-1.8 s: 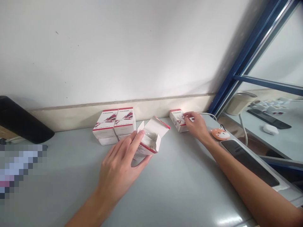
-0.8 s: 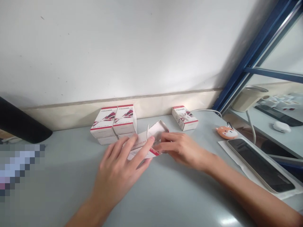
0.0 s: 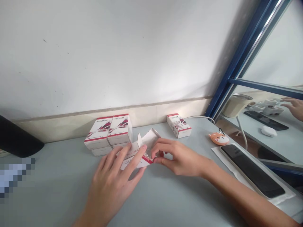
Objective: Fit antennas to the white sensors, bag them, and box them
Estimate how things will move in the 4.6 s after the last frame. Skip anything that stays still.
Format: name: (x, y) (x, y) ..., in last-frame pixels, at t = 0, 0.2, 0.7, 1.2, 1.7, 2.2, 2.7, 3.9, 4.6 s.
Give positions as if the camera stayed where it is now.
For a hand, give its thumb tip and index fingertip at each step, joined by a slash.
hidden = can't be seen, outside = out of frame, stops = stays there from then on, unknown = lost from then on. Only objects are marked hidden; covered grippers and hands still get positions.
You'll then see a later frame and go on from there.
red and white sensor box: (141, 155) (139, 152) (141, 153) (140, 156) (137, 158) (147, 157) (162, 141) (155, 142) (155, 142)
white motion sensor: hidden hidden hidden hidden (151, 141) (182, 127) (194, 126) (143, 193) (148, 170)
clear plastic bag: hidden hidden hidden hidden (151, 140) (183, 128) (196, 125) (142, 136) (145, 129)
small packet of screws: (154, 157) (161, 147) (184, 121) (184, 124) stops
left hand: (137, 160)/(143, 147) (136, 159)/(141, 145) (136, 159)/(141, 145) (138, 160)/(142, 147) (138, 162)/(138, 143) (150, 170)/(153, 148) (166, 150)/(173, 136) (138, 192)/(157, 184) (140, 169)/(157, 163)
right hand: (157, 161)/(153, 162) (165, 144)/(162, 146) (188, 122)/(185, 122) (163, 147)/(156, 147) (156, 151)/(154, 152) (190, 113)/(185, 117) (210, 106)/(201, 112) (148, 142)/(142, 137) (158, 136)/(159, 150)

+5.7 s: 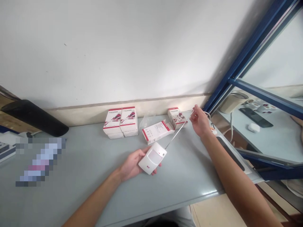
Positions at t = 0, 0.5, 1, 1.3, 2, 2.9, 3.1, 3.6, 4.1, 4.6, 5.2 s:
white motion sensor: (152, 158) (152, 159) (152, 158) (151, 156) (146, 153) (142, 146) (148, 135) (151, 138) (146, 133) (149, 141) (145, 135)
clear plastic bag: (148, 122) (148, 122) (148, 122) (148, 122) (148, 122) (146, 125) (151, 119) (154, 114) (158, 115) (150, 113) (145, 121)
left hand: (147, 153)/(160, 151) (146, 154)/(159, 150) (145, 154)/(157, 147) (144, 153)/(155, 145) (140, 148)/(151, 143) (140, 145)/(142, 136) (147, 131)/(150, 127) (148, 131)/(145, 122) (141, 129)/(138, 120) (148, 135)/(148, 125) (140, 129)/(144, 128)
right hand: (196, 105)/(195, 111) (198, 104)/(196, 109) (194, 108)/(193, 113) (178, 120)/(180, 127) (158, 138)/(155, 139) (152, 121)/(151, 121) (156, 119)/(157, 120) (159, 124)/(156, 125) (156, 129)/(150, 127) (155, 132)/(148, 132) (153, 135)/(150, 137)

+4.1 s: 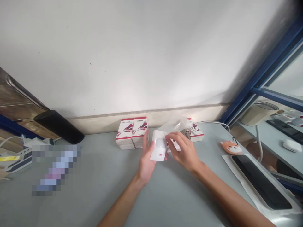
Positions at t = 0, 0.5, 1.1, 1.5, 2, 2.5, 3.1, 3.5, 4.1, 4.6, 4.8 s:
white motion sensor: (159, 146) (163, 155) (158, 147) (165, 153) (169, 153) (167, 154) (164, 153) (160, 153) (155, 151) stops
clear plastic bag: (174, 127) (166, 126) (160, 133) (168, 139) (169, 149) (167, 152) (164, 153) (164, 157) (161, 152) stops
left hand: (154, 141)/(151, 130) (162, 148)/(161, 136) (153, 141)/(158, 140) (160, 149)/(162, 145) (163, 161)/(163, 147) (167, 166)/(165, 155) (168, 161)/(163, 148) (157, 152)/(159, 146) (155, 151)/(155, 141) (155, 153)/(155, 140) (157, 154)/(157, 142)
right hand: (170, 142)/(164, 139) (170, 145)/(163, 145) (168, 149)/(165, 151) (169, 147)/(166, 136) (169, 165)/(166, 154) (168, 166)/(166, 159) (169, 164)/(168, 160) (188, 152)/(185, 147) (188, 149)/(189, 144) (180, 152)/(182, 140) (175, 157)/(174, 140)

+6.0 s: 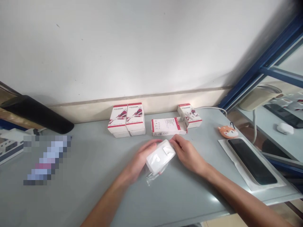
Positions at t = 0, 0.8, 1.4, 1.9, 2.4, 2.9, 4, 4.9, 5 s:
red and white sensor box: (166, 126) (166, 126) (166, 126) (170, 126) (166, 147) (156, 141) (161, 145) stops
white motion sensor: (160, 156) (163, 142) (159, 154) (191, 117) (177, 129) (157, 138) (161, 139) stops
clear plastic bag: (158, 160) (164, 140) (160, 151) (193, 115) (179, 126) (158, 137) (161, 139) stops
small white mounting bracket: (192, 112) (192, 112) (192, 112) (192, 112) (192, 112) (192, 112) (187, 112) (164, 139) (163, 140)
left hand: (158, 143)/(163, 142) (151, 137)/(161, 145) (145, 136)/(156, 139) (176, 134)/(180, 118) (170, 147)/(162, 128) (163, 144)/(155, 139) (163, 150)/(156, 138) (162, 147)/(162, 140) (163, 147)/(161, 138)
right hand: (170, 140)/(174, 149) (180, 137)/(180, 141) (161, 176)/(158, 146) (186, 125)/(196, 109) (180, 145)/(184, 129) (172, 152)/(169, 140) (188, 125)/(186, 120) (198, 109)/(196, 106) (197, 110)/(197, 110)

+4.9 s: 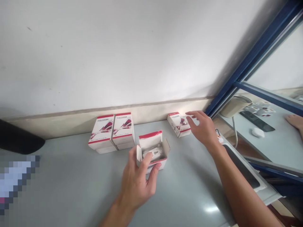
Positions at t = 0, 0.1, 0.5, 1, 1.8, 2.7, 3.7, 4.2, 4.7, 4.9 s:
red and white sensor box: (153, 156) (153, 159) (152, 155) (153, 156) (152, 159) (153, 161) (98, 128) (96, 122) (99, 127) (98, 127)
red and white sensor box: (179, 125) (179, 125) (179, 125) (179, 125) (179, 125) (179, 125) (179, 125) (179, 125) (176, 126) (172, 125)
small packet of screws: (183, 121) (183, 122) (184, 122) (160, 155) hidden hidden hidden hidden hidden hidden
left hand: (154, 164)/(154, 155) (154, 163)/(152, 153) (155, 163)/(157, 152) (152, 162)/(158, 151) (156, 165)/(154, 155) (156, 164)/(147, 156) (76, 141)/(87, 135) (79, 144)/(90, 133) (94, 141)/(95, 134) (94, 141)/(95, 135)
right hand: (187, 119)/(185, 116) (186, 120)/(186, 119) (185, 122)/(184, 121) (165, 153)/(161, 154) (162, 156)/(155, 150) (164, 157)/(162, 158) (94, 152)/(82, 139) (82, 143)/(74, 131) (172, 123)/(178, 116) (171, 128)/(175, 118)

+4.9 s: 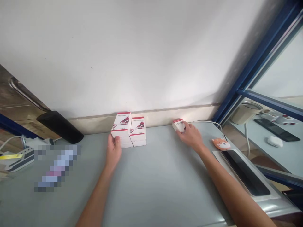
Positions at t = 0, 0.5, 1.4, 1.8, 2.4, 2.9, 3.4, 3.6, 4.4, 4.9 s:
red and white sensor box: (179, 127) (171, 136) (160, 145) (159, 143) (157, 147) (161, 147) (152, 146) stops
white motion sensor: hidden hidden hidden (161, 143) (170, 137) (177, 132) (165, 141) (167, 146) (163, 161) (162, 159)
clear plastic bag: hidden hidden hidden (161, 142) (171, 136) (177, 132) (168, 138) (170, 140) (170, 129) (169, 132)
left hand: (119, 135)/(118, 131) (136, 146)/(129, 137) (156, 158)/(161, 152) (156, 155)/(155, 139) (155, 155)/(158, 142) (161, 154)/(162, 142) (160, 142)/(167, 140) (156, 148)/(168, 144) (166, 159)/(174, 162) (153, 145)/(172, 151)
right hand: (178, 130)/(183, 122) (176, 133)/(169, 122) (171, 133)/(166, 130) (176, 147)/(170, 149) (167, 143)/(164, 145) (187, 121)/(186, 125) (181, 126)/(176, 124) (180, 132)/(182, 127) (182, 124)/(184, 125) (165, 137)/(162, 148)

